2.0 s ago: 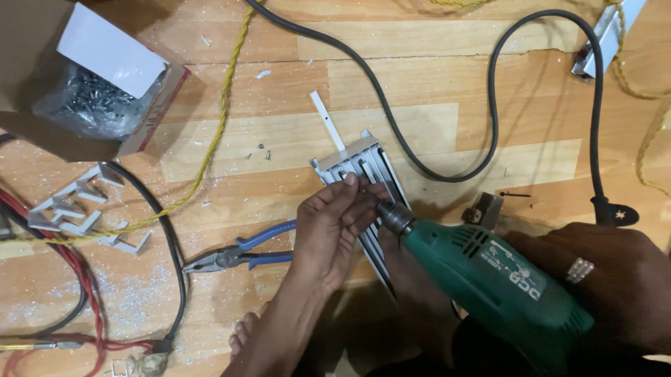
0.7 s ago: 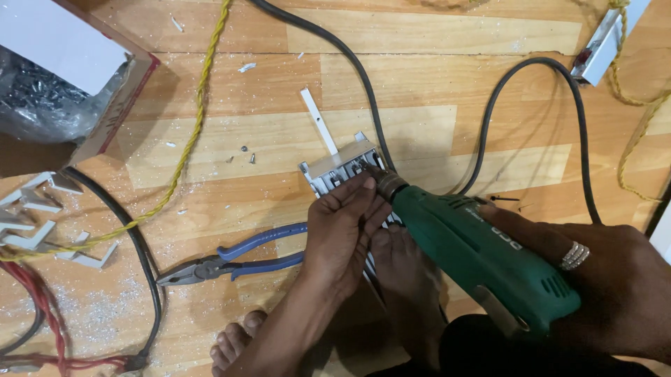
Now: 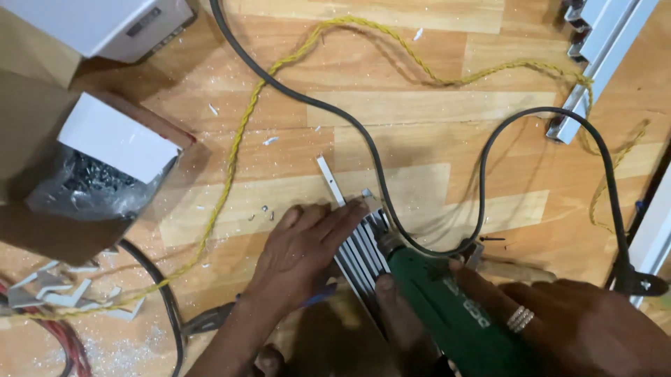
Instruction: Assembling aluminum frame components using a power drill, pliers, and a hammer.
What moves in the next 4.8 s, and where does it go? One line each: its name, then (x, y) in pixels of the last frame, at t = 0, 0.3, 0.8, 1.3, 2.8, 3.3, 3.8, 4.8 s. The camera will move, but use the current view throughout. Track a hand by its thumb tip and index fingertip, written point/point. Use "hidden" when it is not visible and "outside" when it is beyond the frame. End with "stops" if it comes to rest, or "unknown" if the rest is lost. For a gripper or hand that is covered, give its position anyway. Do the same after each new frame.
green power drill: (446, 309) (443, 304) (438, 302) (434, 292) hidden hidden (464, 368) (440, 362)
grooved aluminum track section: (362, 257) (362, 246) (361, 249) (359, 250) (373, 267) stops
small dark screw: hidden hidden hidden hidden (336, 272) (331, 285) (351, 271) (348, 253)
left hand: (335, 278)/(362, 207) (335, 254)/(362, 202) (337, 269)/(361, 205) (332, 264)/(358, 202) (325, 269)/(326, 254) (321, 279)/(326, 270) (341, 273)/(353, 263) (348, 270)/(356, 254)
right hand: (512, 341)/(470, 269) (537, 331)/(486, 290) (515, 328)/(472, 276) (540, 286)/(498, 223) unknown

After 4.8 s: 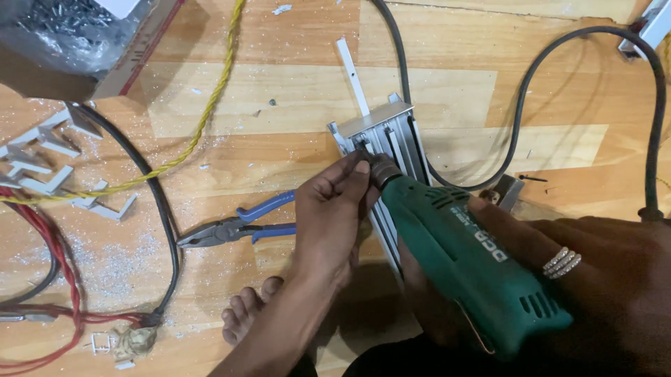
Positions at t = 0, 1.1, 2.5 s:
green power drill: (467, 257) (462, 264) (442, 254)
grooved aluminum track section: (393, 152) (387, 165) (386, 160)
left hand: (363, 166)/(372, 154) (391, 235)/(352, 133) (379, 221)/(352, 138)
right hand: (501, 320)/(488, 203) (519, 306)/(474, 209) (512, 267)/(461, 201)

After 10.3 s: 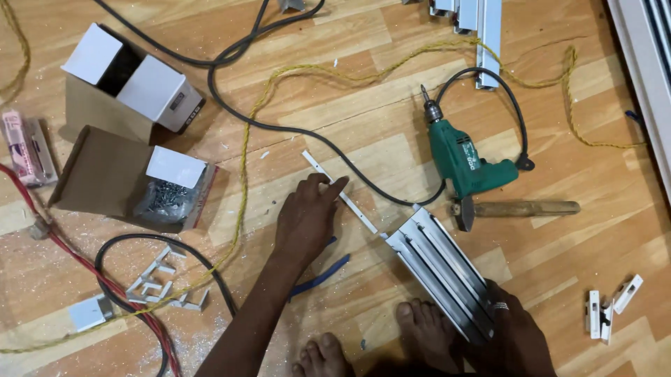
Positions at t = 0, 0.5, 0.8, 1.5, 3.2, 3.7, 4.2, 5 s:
grooved aluminum track section: (442, 274) (421, 275) (395, 261) (365, 302) stops
blue-handled pliers: (317, 278) (267, 296) (282, 241) (258, 270) stops
aluminum angle bracket: outside outside outside outside (323, 259) (328, 263) (320, 269) (327, 280)
left hand: (336, 205)/(340, 179) (336, 283)/(330, 241) (295, 256)/(282, 222) (303, 292)/(291, 275) (339, 250)/(334, 252) unknown
right hand: (460, 337)/(489, 278) (454, 321)/(466, 272) (432, 314)/(437, 251) (370, 28)/(369, 15) (361, 265)/(365, 273) (351, 268)/(358, 282) (349, 273)/(359, 287) (361, 289)/(368, 301)

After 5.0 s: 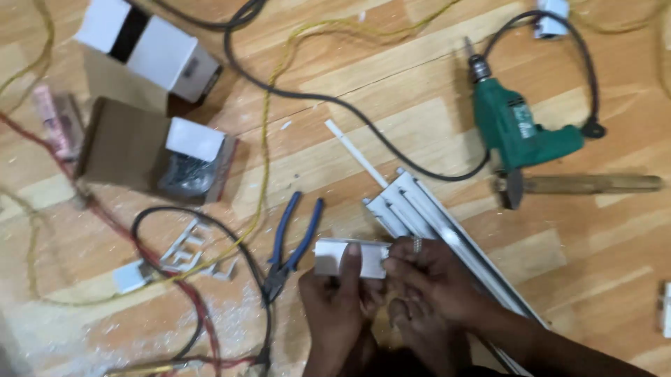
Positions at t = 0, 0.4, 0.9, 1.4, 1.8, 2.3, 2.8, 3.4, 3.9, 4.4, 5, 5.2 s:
blue-handled pliers: (290, 249) (290, 249) (296, 268) (399, 310) (389, 314) (389, 315) (388, 312) (374, 306) (386, 350) (356, 325) (340, 350) (344, 352)
aluminum angle bracket: (351, 259) (292, 295) (213, 331) (243, 308) (275, 296) (288, 298) (283, 284) (272, 277) outside (187, 270) (276, 261) (299, 305)
left hand: (355, 251)/(365, 265) (293, 286)/(310, 303) (208, 323)/(228, 334) (222, 324)/(232, 348) (244, 330)/(245, 353) (258, 335)/(256, 333) (250, 318)/(255, 316) (224, 290)/(252, 327) (30, 314)/(56, 311) (151, 283)/(183, 282) (256, 289)/(249, 287) (276, 324)/(268, 308)
right hand: (384, 267)/(391, 280) (347, 246)/(342, 236) (335, 281)/(334, 266) (413, 347)/(394, 314) (434, 346)/(397, 299) (429, 356)/(396, 310) (424, 346)/(407, 324) (419, 339)/(402, 301) (419, 371)/(388, 355) (396, 361)/(373, 354) outside outside

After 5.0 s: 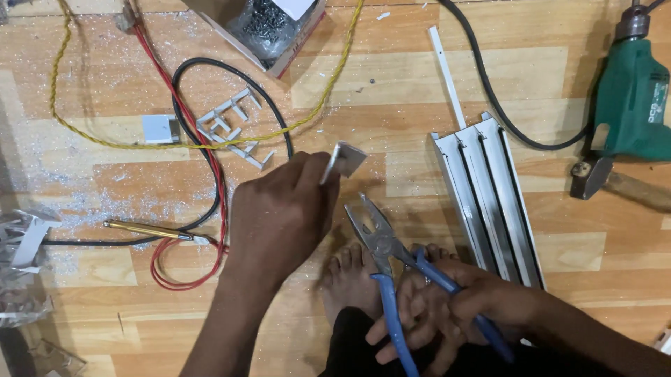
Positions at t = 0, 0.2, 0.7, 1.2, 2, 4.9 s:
blue-handled pliers: (396, 267) (400, 270) (406, 244) (406, 246) (409, 258) hidden
aluminum angle bracket: (343, 162) (357, 212) (299, 170) (305, 179) (305, 189) (253, 160)
left hand: (340, 173)/(331, 169) (352, 215)/(351, 195) (303, 159)/(288, 143) (311, 169)/(294, 157) (318, 180)/(305, 163) (263, 144)/(226, 112)
right hand: (456, 332)/(403, 311) (457, 329)/(401, 308) (437, 299)/(410, 281) (435, 293)/(417, 269) (443, 311)/(429, 291) unknown

